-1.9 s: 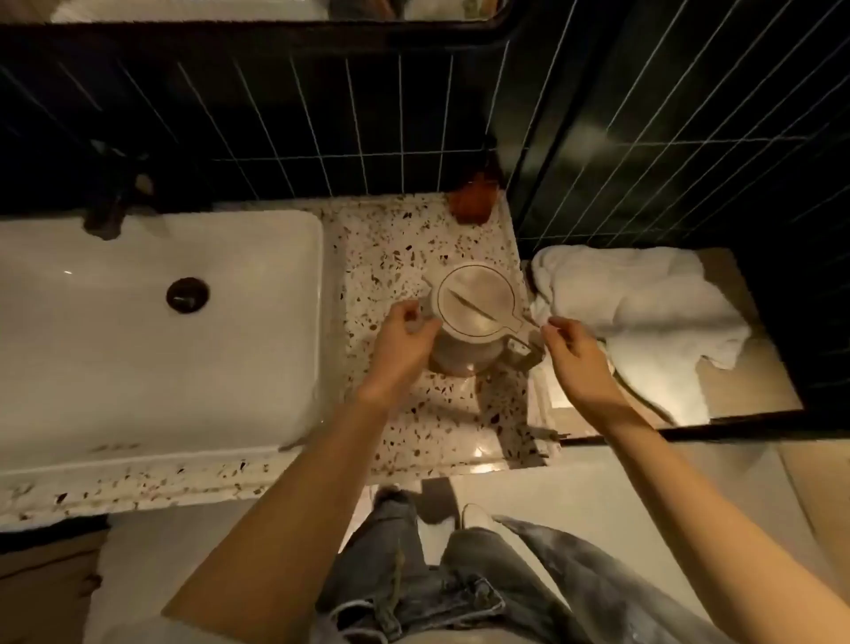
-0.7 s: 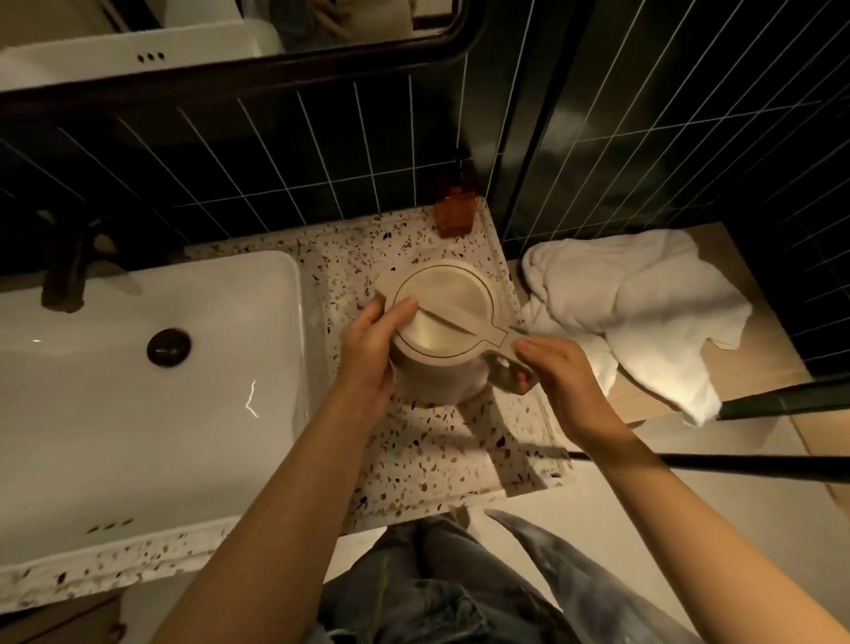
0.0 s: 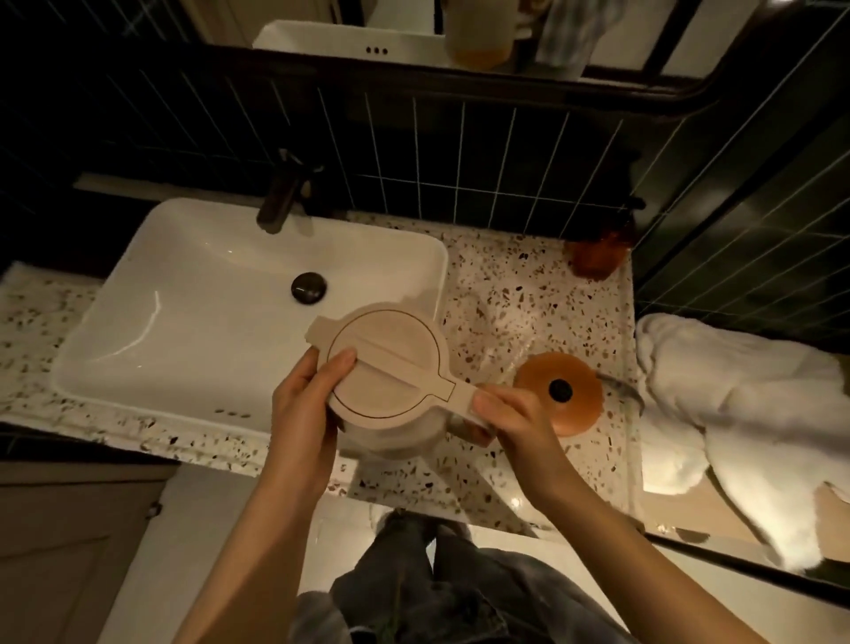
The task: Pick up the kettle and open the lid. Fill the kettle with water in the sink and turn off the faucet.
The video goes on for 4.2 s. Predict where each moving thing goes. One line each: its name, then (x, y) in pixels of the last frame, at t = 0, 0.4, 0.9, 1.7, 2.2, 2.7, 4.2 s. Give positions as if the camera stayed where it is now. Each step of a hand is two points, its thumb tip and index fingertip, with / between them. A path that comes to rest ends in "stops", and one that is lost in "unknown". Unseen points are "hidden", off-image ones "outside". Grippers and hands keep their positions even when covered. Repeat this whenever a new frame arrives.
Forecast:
beige electric kettle with hinged lid: (386, 377) (359, 386) (342, 392) (333, 401) (336, 404) (355, 392) (264, 256)
left hand: (353, 356)/(353, 333) (333, 359)/(339, 341) (324, 361)/(330, 333) (345, 404)/(345, 348) (314, 374)/(327, 341) (323, 354)/(346, 354) (254, 221)/(270, 224)
right hand: (470, 399)/(473, 435) (432, 434)/(440, 468) (412, 450)/(405, 467) (412, 460)/(406, 490) (403, 455)/(407, 500) (428, 409)/(422, 449) (326, 240)/(304, 267)

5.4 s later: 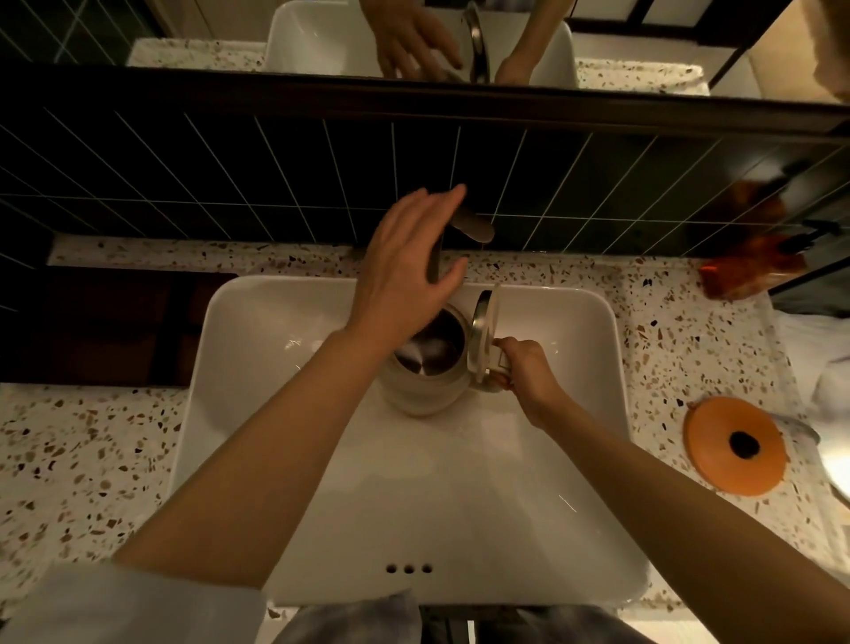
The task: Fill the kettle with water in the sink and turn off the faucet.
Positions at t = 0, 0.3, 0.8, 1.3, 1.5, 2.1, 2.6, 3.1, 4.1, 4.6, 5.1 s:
left hand: (466, 255)/(452, 186) (486, 247)/(485, 209) (477, 215)/(473, 176) (378, 306)/(336, 285) (388, 330)/(397, 330) (392, 325)/(401, 338) (390, 321)/(399, 336) stops

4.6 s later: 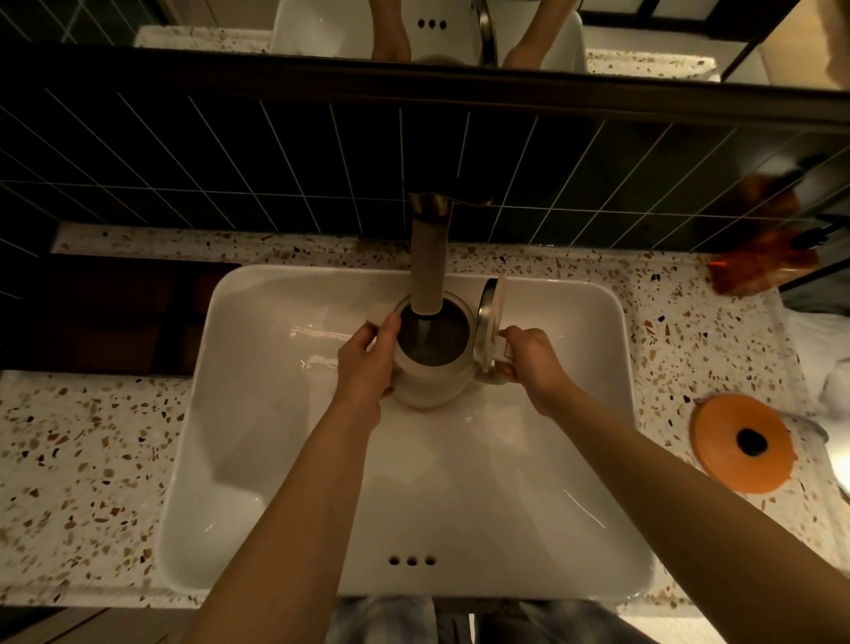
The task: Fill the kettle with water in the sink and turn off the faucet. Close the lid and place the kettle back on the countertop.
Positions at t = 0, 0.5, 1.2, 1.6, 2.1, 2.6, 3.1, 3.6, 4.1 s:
beige electric kettle with hinged lid: (434, 349) (435, 349) (435, 349) (434, 348) (434, 349) (432, 348) (432, 352) (435, 387) (521, 446)
left hand: (397, 311)/(402, 323) (397, 311)/(402, 321) (376, 265)/(350, 240) (449, 221)/(454, 162) (454, 243)/(472, 175) (460, 262)/(482, 199) (389, 320)/(394, 322) (400, 359)/(405, 344) (466, 395)/(472, 375)
right hand: (505, 334)/(492, 353) (504, 336)/(493, 356) (509, 333)/(493, 351) (507, 332)/(492, 349) (506, 331)/(494, 359) (502, 331)/(492, 356) (500, 334)/(497, 359) (505, 385)/(513, 428) (629, 479)/(610, 508)

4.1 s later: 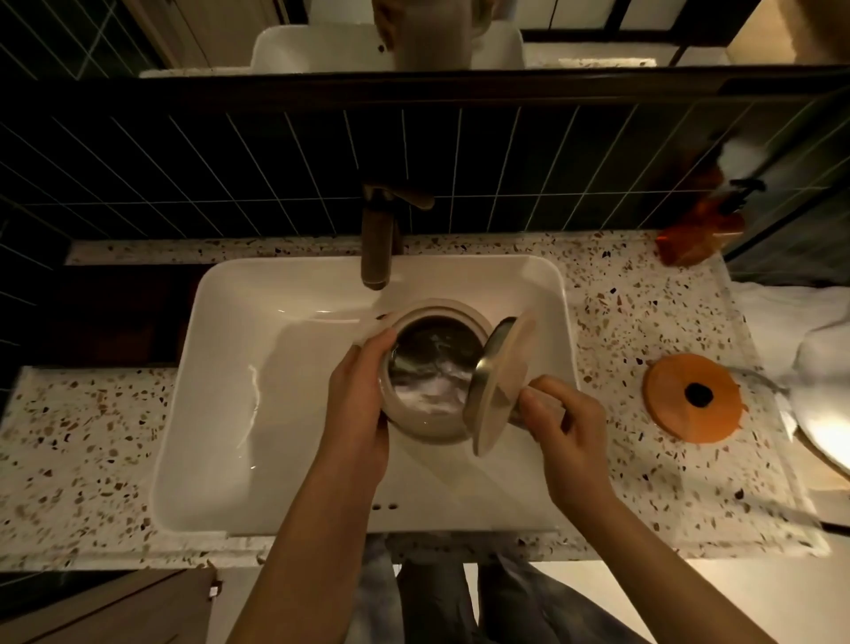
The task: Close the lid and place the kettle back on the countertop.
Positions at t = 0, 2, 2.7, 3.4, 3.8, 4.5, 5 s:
beige electric kettle with hinged lid: (440, 372) (653, 504) (633, 507) (628, 505) (658, 497) outside (817, 379)
left hand: (392, 333)/(403, 322) (773, 534)/(764, 502) (633, 500)/(629, 415) (570, 464)/(566, 418) (633, 471)/(598, 413) outside/(787, 333) (800, 355)/(746, 339)
right hand: (518, 383)/(518, 420) (735, 480)/(733, 524) (731, 481)/(707, 515) (793, 500)/(733, 496) (820, 482)/(787, 506) outside outside

